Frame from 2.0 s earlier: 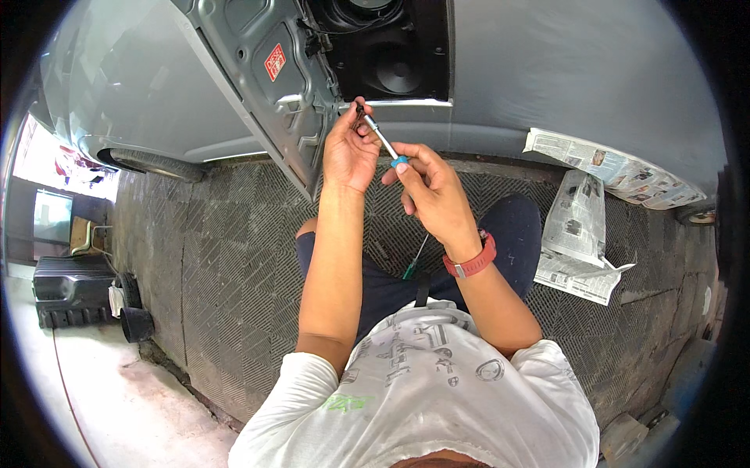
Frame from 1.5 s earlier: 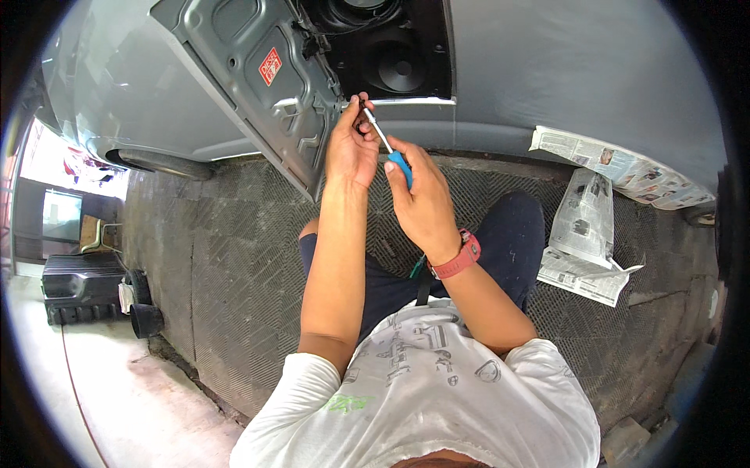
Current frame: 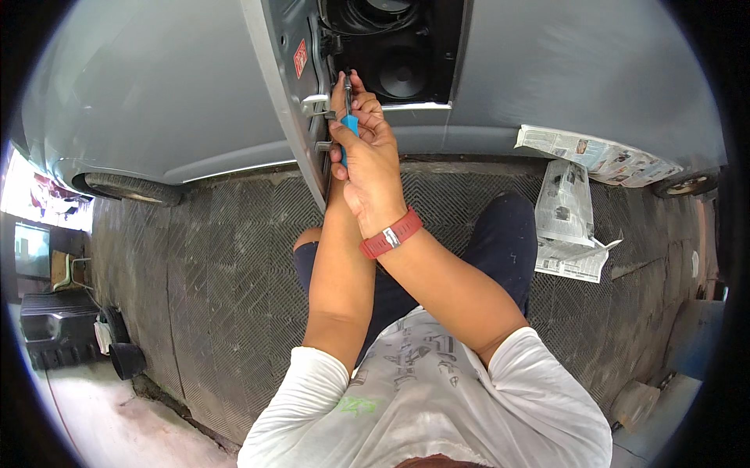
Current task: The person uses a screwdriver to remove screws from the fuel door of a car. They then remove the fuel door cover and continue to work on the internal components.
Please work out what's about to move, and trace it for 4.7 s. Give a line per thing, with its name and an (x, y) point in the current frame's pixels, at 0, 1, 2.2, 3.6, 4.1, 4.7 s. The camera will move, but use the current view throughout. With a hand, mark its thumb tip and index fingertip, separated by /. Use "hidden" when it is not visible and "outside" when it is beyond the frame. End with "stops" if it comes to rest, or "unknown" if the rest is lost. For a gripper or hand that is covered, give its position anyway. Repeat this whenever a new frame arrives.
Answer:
left hand: (339, 107)/(349, 72) (339, 102)/(354, 77) (330, 91)/(355, 87) (333, 82)/(354, 79) (331, 79)/(353, 78) (332, 75)/(352, 76)
right hand: (332, 125)/(348, 114) (342, 118)/(346, 116) (343, 128)/(343, 137) (354, 130)/(350, 137) (354, 125)/(348, 133) (337, 145)/(371, 123)

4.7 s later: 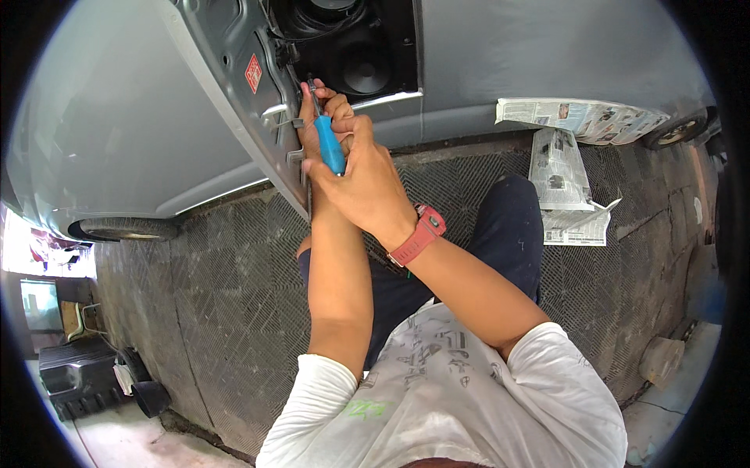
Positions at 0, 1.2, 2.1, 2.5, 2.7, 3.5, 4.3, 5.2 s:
blue-handled socket screwdriver: (323, 124) (328, 114) (323, 117) (322, 118) (324, 109) (323, 118) stops
left hand: (299, 82)/(319, 80) (297, 83)/(320, 75) (292, 80)/(315, 73) (295, 83)/(315, 78) (295, 83)/(316, 76) (297, 81)/(317, 77) (358, 177)/(376, 175) (354, 203)/(372, 190)
right hand: (311, 150)/(344, 123) (317, 145)/(343, 117) (311, 148)/(339, 127) (312, 144)/(343, 118) (317, 124)/(340, 113) (319, 123)/(333, 117) (316, 116)/(313, 130) (321, 105)/(311, 114)

